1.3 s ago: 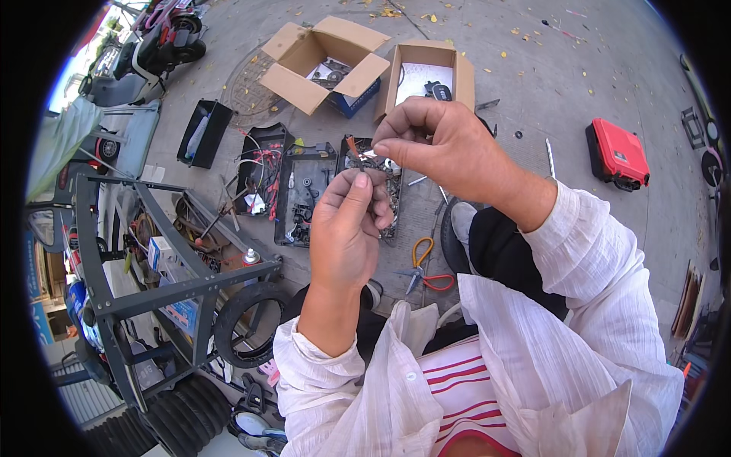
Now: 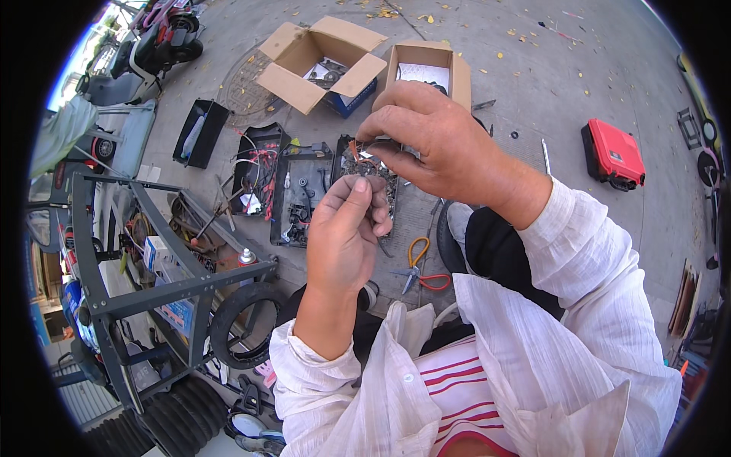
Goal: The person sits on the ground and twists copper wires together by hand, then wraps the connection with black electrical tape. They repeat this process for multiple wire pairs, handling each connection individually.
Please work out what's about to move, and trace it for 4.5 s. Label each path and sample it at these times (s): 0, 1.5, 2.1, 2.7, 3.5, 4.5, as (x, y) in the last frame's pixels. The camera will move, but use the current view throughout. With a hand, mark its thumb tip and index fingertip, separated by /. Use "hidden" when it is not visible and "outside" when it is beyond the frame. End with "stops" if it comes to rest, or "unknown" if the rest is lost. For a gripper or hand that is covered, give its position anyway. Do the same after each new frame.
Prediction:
short black cable with bare copper end: (361, 176) (344, 177) (351, 177) (342, 177) (340, 181) (323, 183)
left hand: (359, 179)/(376, 183) (336, 172)/(354, 166) (344, 177)/(360, 180) (334, 178)/(356, 174) (328, 168)/(346, 161) (357, 169)/(361, 169)
right hand: (379, 152)/(374, 137) (385, 164)/(384, 146) (387, 171)/(387, 149) (373, 167)/(367, 157) (373, 151)/(370, 154) (379, 141)/(376, 144)

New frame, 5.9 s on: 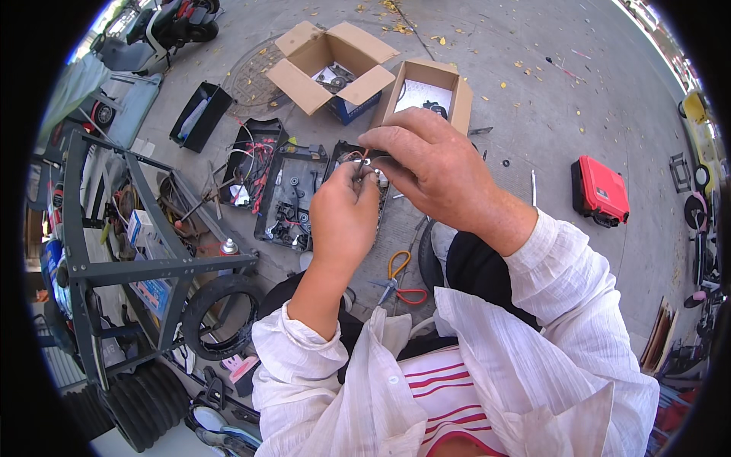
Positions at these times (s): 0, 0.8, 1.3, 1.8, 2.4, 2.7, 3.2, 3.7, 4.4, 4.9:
short black cable with bare copper end: (361, 170) (361, 170) (372, 170) (303, 168) (330, 169) (333, 168) (351, 167) (362, 168) (370, 167) (322, 165)
left hand: (371, 178)/(365, 177) (365, 173)/(358, 170) (380, 177)/(371, 174) (325, 155)/(329, 157) (354, 159)/(356, 162) (357, 163)/(359, 164) (370, 168)/(373, 170) (384, 174)/(385, 173) (375, 175)/(378, 176) (345, 153)/(349, 155)
right hand: (383, 167)/(373, 143) (385, 164)/(393, 149) (395, 146)/(403, 135) (426, 105)/(434, 96) (373, 164)/(375, 150) (375, 165)/(378, 149) (382, 145)/(365, 116) (378, 146)/(382, 133) (440, 83)/(448, 73) (384, 159)/(387, 145)

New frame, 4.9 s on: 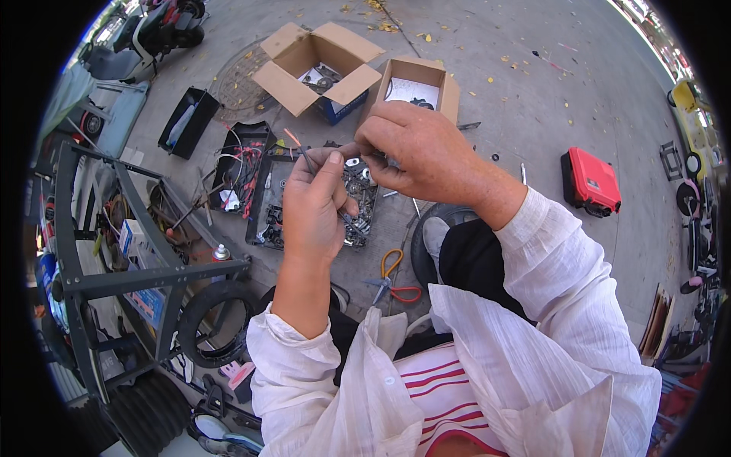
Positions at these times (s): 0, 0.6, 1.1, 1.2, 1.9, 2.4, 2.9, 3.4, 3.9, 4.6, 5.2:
short black cable with bare copper end: (311, 166) (325, 167) (344, 167) (344, 166) (361, 175) (309, 170) (322, 168) (317, 165) (282, 173) (337, 167) (338, 166)
left hand: (334, 153)/(337, 155) (348, 160)/(351, 162) (367, 169)/(370, 166) (368, 168)/(372, 165) (379, 181)/(380, 177) (329, 155)/(335, 158) (344, 159)/(347, 162) (334, 159)/(342, 159) (288, 150)/(295, 147) (355, 162)/(359, 162) (356, 164)/(363, 161)
right hand: (373, 157)/(375, 143) (365, 159)/(370, 143) (369, 145)/(350, 115) (369, 146)/(351, 118) (395, 108)/(401, 97) (379, 142)/(383, 129) (360, 160)/(365, 146) (353, 179)/(339, 147) (365, 180)/(372, 178) (382, 141)/(365, 114) (367, 165)/(351, 135)

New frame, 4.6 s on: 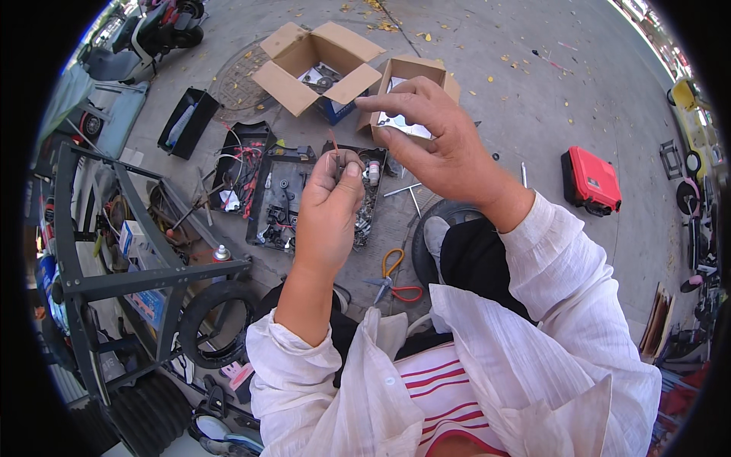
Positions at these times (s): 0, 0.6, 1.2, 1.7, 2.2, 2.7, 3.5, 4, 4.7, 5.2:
short black cable with bare copper end: (339, 167) (340, 166) (364, 173) (351, 169) (350, 172) (360, 171) (325, 169) (329, 169) (345, 169) (346, 171)
left hand: (357, 161)/(361, 161) (358, 163)/(365, 161) (373, 178)/(380, 179) (365, 171)/(371, 165) (361, 174)/(370, 169) (372, 176)/(378, 175) (338, 158)/(346, 157) (349, 162)/(355, 160) (365, 169)/(370, 166) (369, 171)/(375, 167)
right hand: (384, 141)/(367, 113) (370, 164)/(353, 134) (398, 114)/(400, 100) (366, 162)/(368, 144) (367, 166)/(371, 152) (375, 154)/(383, 139) (367, 172)/(369, 160) (369, 160)/(371, 148) (364, 160)/(348, 136) (365, 159)/(362, 145)

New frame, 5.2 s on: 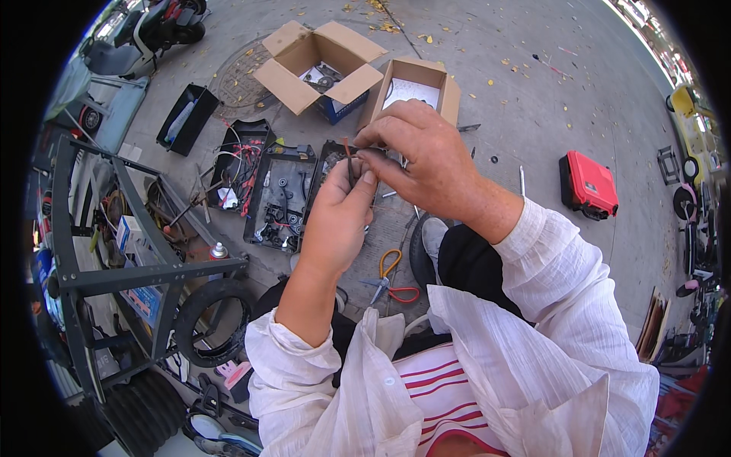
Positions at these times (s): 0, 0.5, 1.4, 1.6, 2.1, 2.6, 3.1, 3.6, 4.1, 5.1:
short black cable with bare copper end: (351, 169) (367, 175) (334, 171) (328, 169) (331, 170) (344, 170) (349, 171) (367, 176) (326, 165) (336, 171)
left hand: (373, 171)/(378, 167) (380, 180)/(384, 180) (346, 157)/(354, 159) (346, 156)/(349, 160) (355, 159)/(358, 164) (360, 161)/(369, 163) (373, 166)/(376, 165) (381, 179)/(387, 182) (336, 153)/(340, 159) (359, 161)/(359, 163)
right hand: (370, 158)/(367, 144) (387, 136)/(393, 126) (372, 161)/(377, 149) (371, 161)/(375, 149) (372, 156)/(377, 145) (366, 171)/(346, 131) (368, 159)/(367, 147) (405, 109)/(410, 102) (387, 152)/(390, 142) (375, 152)/(370, 135)

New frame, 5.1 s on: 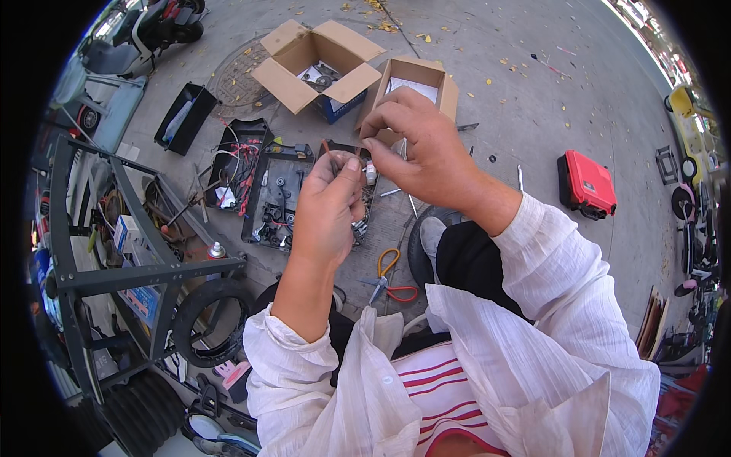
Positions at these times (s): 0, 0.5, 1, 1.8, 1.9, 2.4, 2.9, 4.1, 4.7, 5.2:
short black cable with bare copper end: (335, 169) (337, 169) (345, 171) (316, 175) (321, 173) (327, 173) (338, 172) (340, 175) (334, 172) (341, 175)
left hand: (357, 159)/(358, 162) (356, 162)/(362, 157) (367, 165)/(370, 165) (333, 154)/(339, 157) (341, 153)/(347, 157) (352, 158)/(354, 163) (359, 165)/(363, 160) (358, 167)/(360, 174) (352, 153)/(356, 157) (359, 162)/(363, 161)
right hand: (373, 150)/(369, 134) (364, 167)/(343, 137) (365, 161)/(366, 148) (405, 132)/(405, 123) (384, 159)/(383, 148) (371, 157)/(373, 144) (359, 173)/(338, 151) (460, 51)/(463, 48) (371, 153)/(374, 142) (363, 168)/(341, 137)

